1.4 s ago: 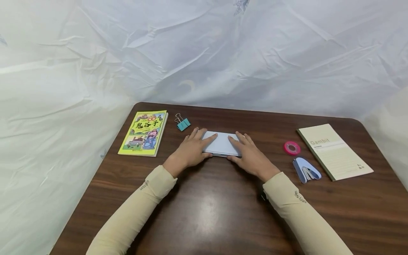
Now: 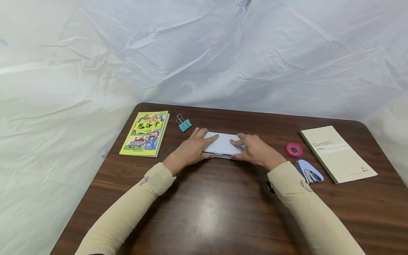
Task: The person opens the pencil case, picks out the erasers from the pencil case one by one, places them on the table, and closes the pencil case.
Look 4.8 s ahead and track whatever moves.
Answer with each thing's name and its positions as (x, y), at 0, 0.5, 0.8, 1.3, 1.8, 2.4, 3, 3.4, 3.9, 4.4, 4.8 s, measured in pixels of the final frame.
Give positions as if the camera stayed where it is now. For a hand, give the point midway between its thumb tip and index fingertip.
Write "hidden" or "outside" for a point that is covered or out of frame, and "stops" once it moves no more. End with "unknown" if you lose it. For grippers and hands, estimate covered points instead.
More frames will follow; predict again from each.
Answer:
pale blue pencil case: (222, 145) (220, 144) (219, 144) (220, 139) stops
pale yellow eraser: hidden hidden (236, 152) (236, 152) (236, 152) (236, 152) (235, 151) (240, 145) (257, 139) stops
left hand: (218, 145) (203, 141) (198, 139) (199, 141) stops
right hand: (232, 149) (239, 147) (243, 143) (251, 126) (247, 129) (245, 137) (239, 153) (246, 148) (262, 140) (260, 142) (260, 145)

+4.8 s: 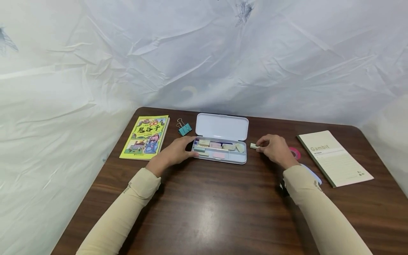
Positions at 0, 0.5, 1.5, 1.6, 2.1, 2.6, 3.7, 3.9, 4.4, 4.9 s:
pale yellow eraser: (240, 148) (240, 148) (238, 146) (238, 145) (239, 145) (256, 143) (271, 149) stops
right hand: (259, 149) (257, 149) (240, 148) (240, 148) (241, 146) (259, 144) (273, 150) (273, 150) (255, 145) (236, 147)

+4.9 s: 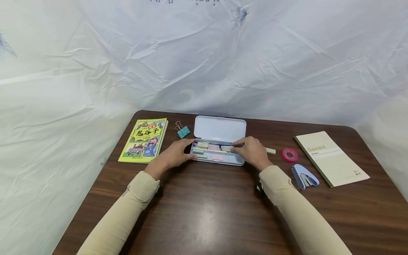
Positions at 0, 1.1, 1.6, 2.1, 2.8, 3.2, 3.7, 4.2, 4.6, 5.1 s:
cream eraser: (227, 149) (244, 144) (252, 154) stops
right hand: (234, 148) (251, 144) (260, 154) (260, 154) (260, 156) (259, 155) (252, 147) (225, 146) (216, 147) (216, 148)

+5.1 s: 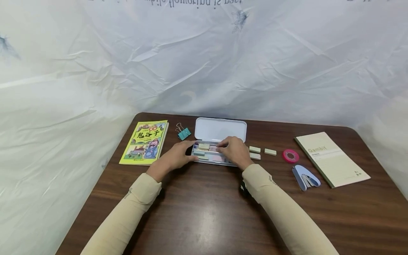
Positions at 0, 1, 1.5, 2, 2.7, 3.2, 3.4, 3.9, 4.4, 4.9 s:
pink eraser: (214, 148) (251, 148) (268, 156) stops
right hand: (217, 149) (256, 149) (274, 158) (273, 159) (272, 158) (243, 150) (227, 149) (209, 146) stops

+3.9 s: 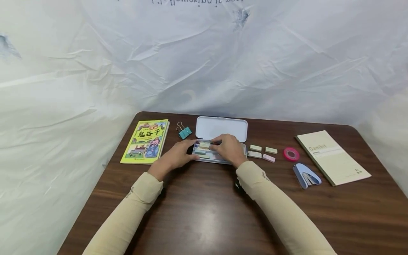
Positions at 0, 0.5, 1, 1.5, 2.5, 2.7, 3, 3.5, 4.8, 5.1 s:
pale yellow eraser: (205, 145) (204, 146) (205, 146) (218, 142) (256, 162) (256, 162) (256, 162) (255, 162) hidden hidden
right hand: (210, 145) (207, 146) (207, 146) (221, 143) (261, 163) (262, 164) (261, 164) (261, 163) (231, 155) (222, 157)

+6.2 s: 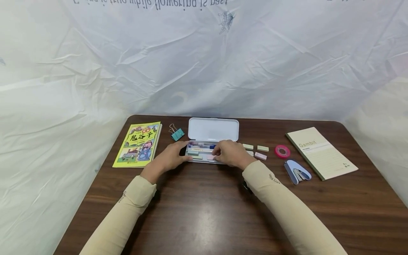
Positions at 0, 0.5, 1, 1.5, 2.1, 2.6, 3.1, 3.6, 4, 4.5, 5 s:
pink eraser: (213, 157) (215, 152) (237, 152) (259, 160) (260, 163) stops
right hand: (214, 158) (217, 155) (241, 154) (263, 162) (265, 165) (264, 165) (263, 163) (230, 155) (205, 156) (200, 158) (206, 155)

